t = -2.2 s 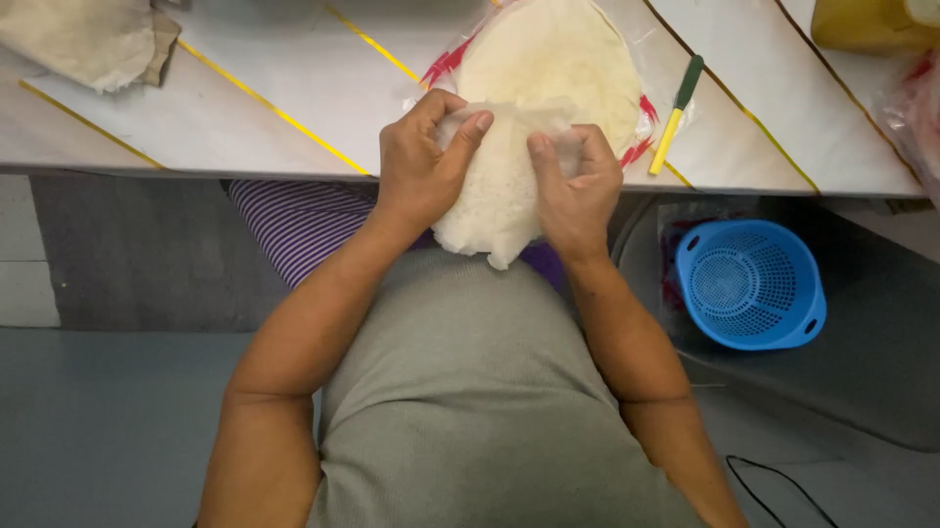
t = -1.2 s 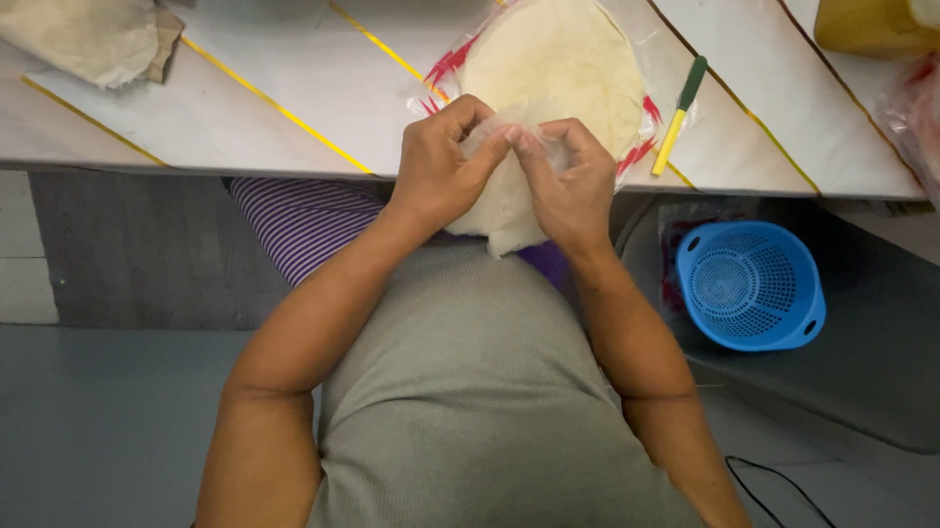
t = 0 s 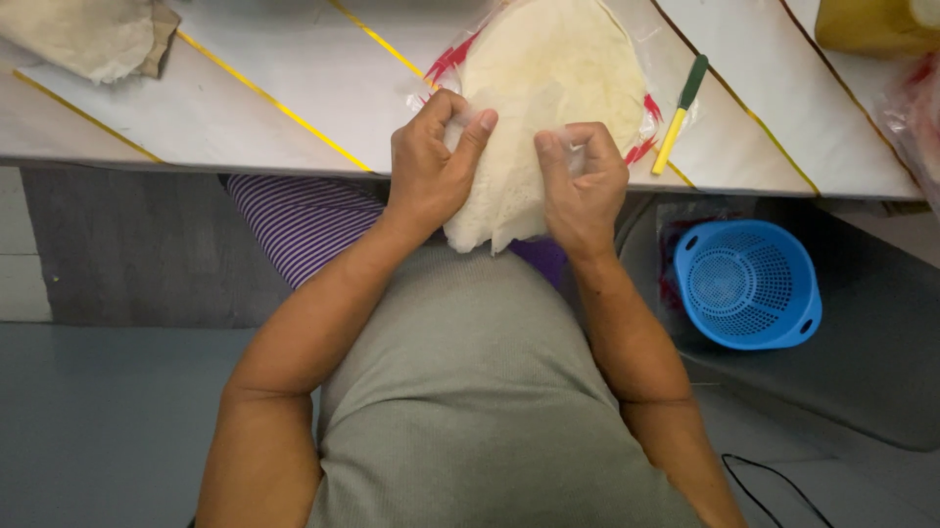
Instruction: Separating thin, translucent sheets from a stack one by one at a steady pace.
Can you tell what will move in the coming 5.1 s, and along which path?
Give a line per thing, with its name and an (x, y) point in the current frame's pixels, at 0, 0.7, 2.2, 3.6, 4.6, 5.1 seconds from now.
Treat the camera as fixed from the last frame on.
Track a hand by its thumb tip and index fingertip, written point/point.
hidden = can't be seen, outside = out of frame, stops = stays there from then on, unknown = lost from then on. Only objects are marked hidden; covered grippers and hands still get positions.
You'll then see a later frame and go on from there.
thin translucent wrapper sheet: (511, 169) (509, 161) (516, 157) (550, 174) (535, 169) (535, 173)
left hand: (487, 113)/(465, 133) (498, 113)/(475, 133) (471, 98)/(448, 123) (567, 131)/(552, 143) (519, 105)/(499, 140) (538, 132)/(518, 135)
right hand: (546, 131)/(551, 143) (522, 152)/(548, 140) (563, 140)/(567, 153) (566, 154)/(577, 140) (569, 142)/(573, 161) (556, 148)/(565, 160)

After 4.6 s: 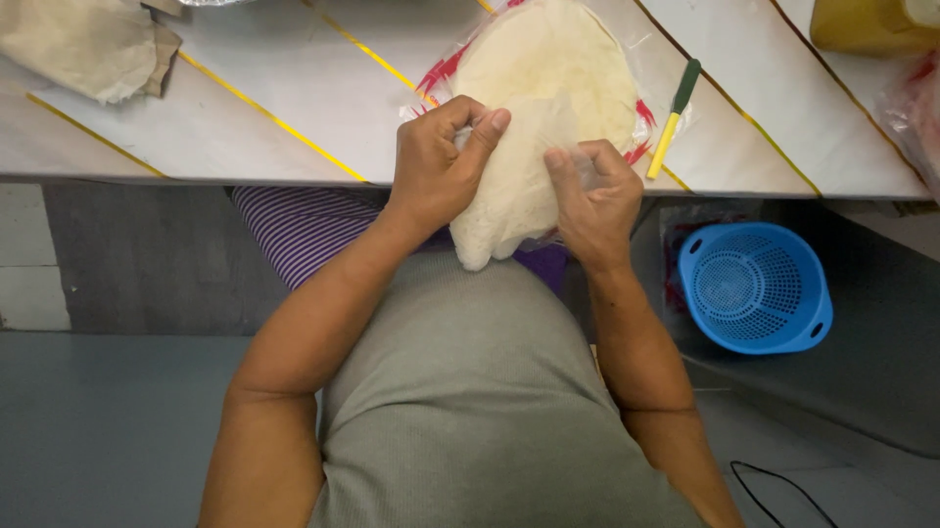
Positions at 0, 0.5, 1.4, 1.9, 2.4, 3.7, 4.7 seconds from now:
left hand: (501, 115)/(485, 148) (522, 140)/(503, 143) (513, 136)/(500, 149) (516, 141)/(503, 154) (508, 133)/(495, 148) (509, 138)/(507, 147) (503, 130)/(500, 145)
right hand: (555, 149)/(559, 167) (541, 155)/(551, 167) (543, 145)/(547, 155) (546, 144)/(546, 153) (552, 143)/(549, 154) (520, 150)/(526, 154) (542, 142)/(548, 157)

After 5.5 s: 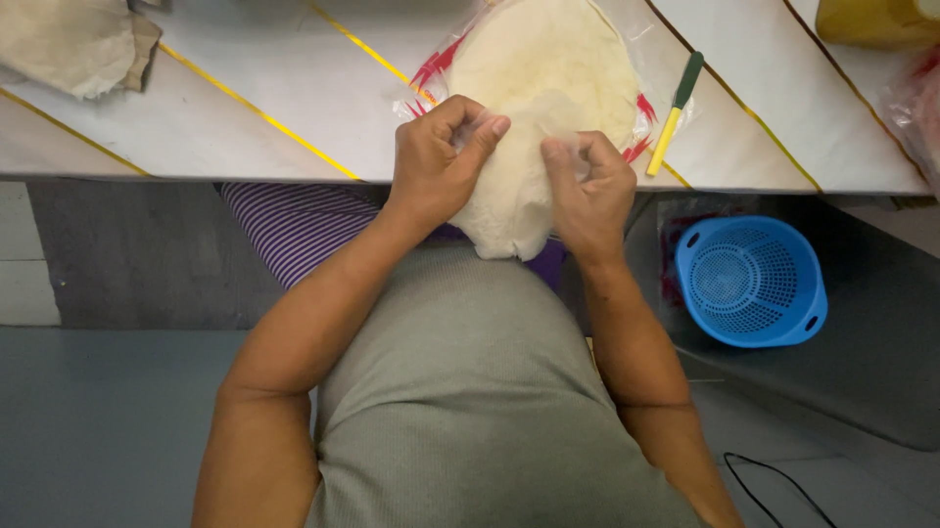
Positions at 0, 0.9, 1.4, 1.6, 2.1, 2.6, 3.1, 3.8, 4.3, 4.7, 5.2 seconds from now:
thin translucent wrapper sheet: (519, 176) (534, 162) (526, 160) (525, 156) (524, 143) (529, 135) (525, 135) (545, 140) (565, 142) (558, 142) (546, 160)
left hand: (501, 117)/(491, 131) (525, 124)/(494, 142) (513, 96)/(455, 125) (504, 88)/(445, 124) (498, 81)/(447, 116) (502, 74)/(470, 99) (492, 73)/(447, 103) (525, 82)/(504, 97) (570, 112)/(540, 115) (561, 111)/(505, 123) (534, 110)/(473, 136)
right hand: (547, 137)/(549, 150) (561, 141)/(568, 142) (570, 113)/(572, 135) (576, 108)/(575, 135) (568, 110)/(566, 124) (569, 122)/(576, 135) (569, 117)/(572, 133) (591, 120)/(595, 131) (594, 112)/(596, 142) (579, 130)/(578, 128) (588, 121)/(588, 148)

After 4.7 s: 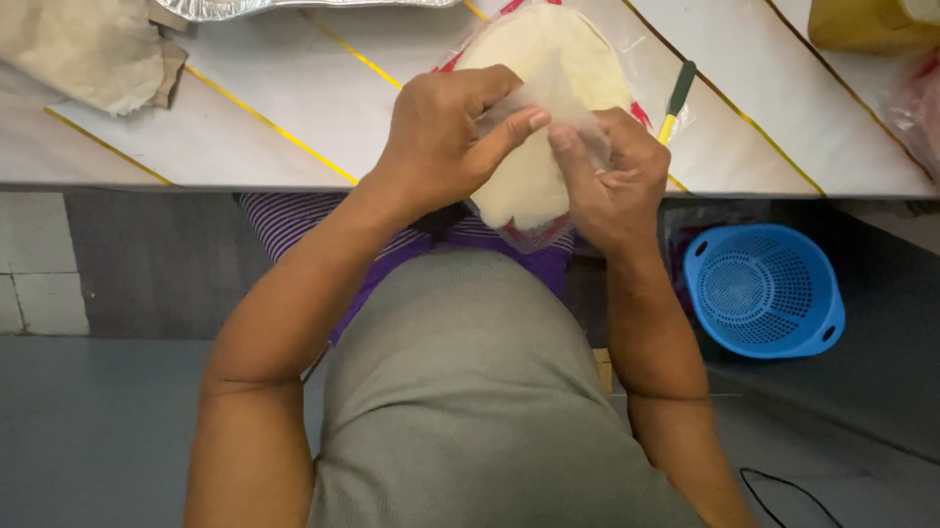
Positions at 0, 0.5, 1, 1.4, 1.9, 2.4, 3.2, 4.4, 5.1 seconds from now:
thin translucent wrapper sheet: (540, 141) (531, 158) (536, 152) (534, 151) (533, 141) (522, 145) (524, 140) (522, 166) (523, 149)
left hand: (542, 111)/(491, 125) (516, 111)/(461, 137) (503, 103)/(445, 134) (505, 103)/(451, 132) (522, 127)/(486, 141) (499, 105)/(447, 136) (490, 103)/(436, 132) (504, 110)/(504, 124) (478, 90)/(481, 118)
right hand: (559, 129)/(560, 128) (570, 122)/(573, 148) (576, 121)/(580, 145) (577, 119)/(583, 152) (534, 130)/(562, 131) (546, 115)/(552, 130) (551, 123)/(559, 133) (559, 121)/(563, 130) (569, 105)/(574, 119)

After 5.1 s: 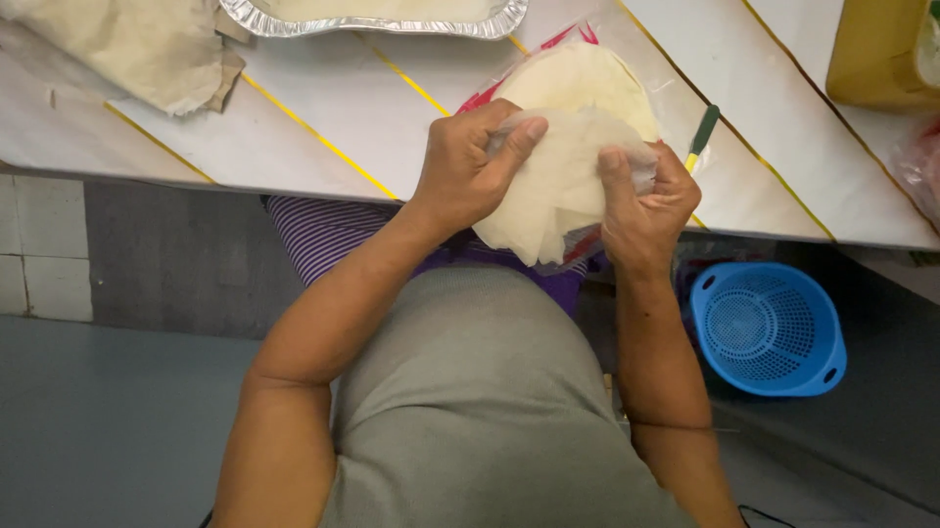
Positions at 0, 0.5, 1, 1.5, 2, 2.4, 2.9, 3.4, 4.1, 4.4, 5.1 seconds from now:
thin translucent wrapper sheet: (566, 179) (577, 159) (569, 157) (581, 149) (605, 162) (599, 172) (610, 168) (588, 181) (589, 171) (595, 164) (601, 163)
thin translucent wrapper sheet: hidden hidden hidden hidden hidden hidden hidden hidden (525, 170) (531, 163) (522, 150)
left hand: (532, 122)/(531, 147) (544, 128)/(541, 135) (517, 125)/(503, 137) (521, 95)/(514, 90) (539, 95)/(520, 122) (545, 114)/(538, 118) (590, 164)/(571, 165) (554, 138)/(544, 147) (512, 105)/(502, 123) (515, 110)/(507, 120) (497, 86)/(487, 98)
right hand: (611, 141)/(614, 155) (559, 204)/(582, 152) (618, 154)/(631, 169) (637, 144)/(639, 154) (658, 154)/(653, 184) (652, 162)/(645, 190) (635, 190)/(640, 156) (621, 154)/(622, 167) (643, 151)/(645, 176) (640, 162)/(644, 178) (634, 160)/(637, 180)

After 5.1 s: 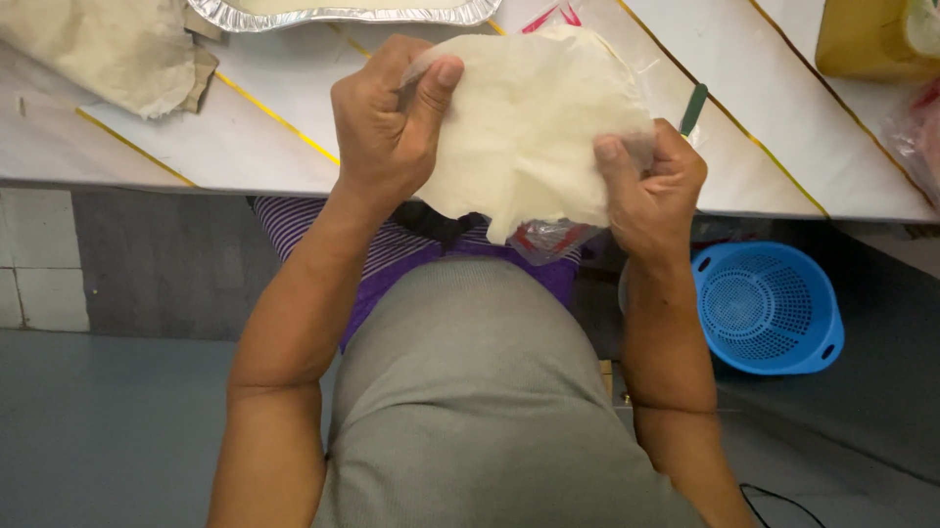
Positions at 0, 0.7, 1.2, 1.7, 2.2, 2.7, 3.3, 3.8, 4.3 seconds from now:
thin translucent wrapper sheet: (570, 141) (593, 141) (599, 141) (609, 144) (629, 150) (683, 184) (688, 176) (545, 177) (487, 97)
thin translucent wrapper sheet: (482, 129) (490, 119) (485, 113) (485, 108) (460, 102) (480, 166) (518, 142) (487, 81) hidden
left hand: (450, 62)/(444, 77) (443, 55)/(440, 78) (426, 52)/(429, 77) (418, 53)/(424, 71) (393, 43)/(405, 65) (507, 82)/(495, 109) (505, 72)/(491, 43) (503, 214)/(526, 82) (450, 100)/(428, 88)
right hand: (603, 136)/(607, 158) (628, 146)/(635, 176) (636, 148)/(638, 163) (648, 154)/(650, 174) (672, 160)/(683, 198) (709, 178)/(713, 196) (707, 174)/(724, 189) (594, 197)/(599, 196) (530, 100)/(547, 108)

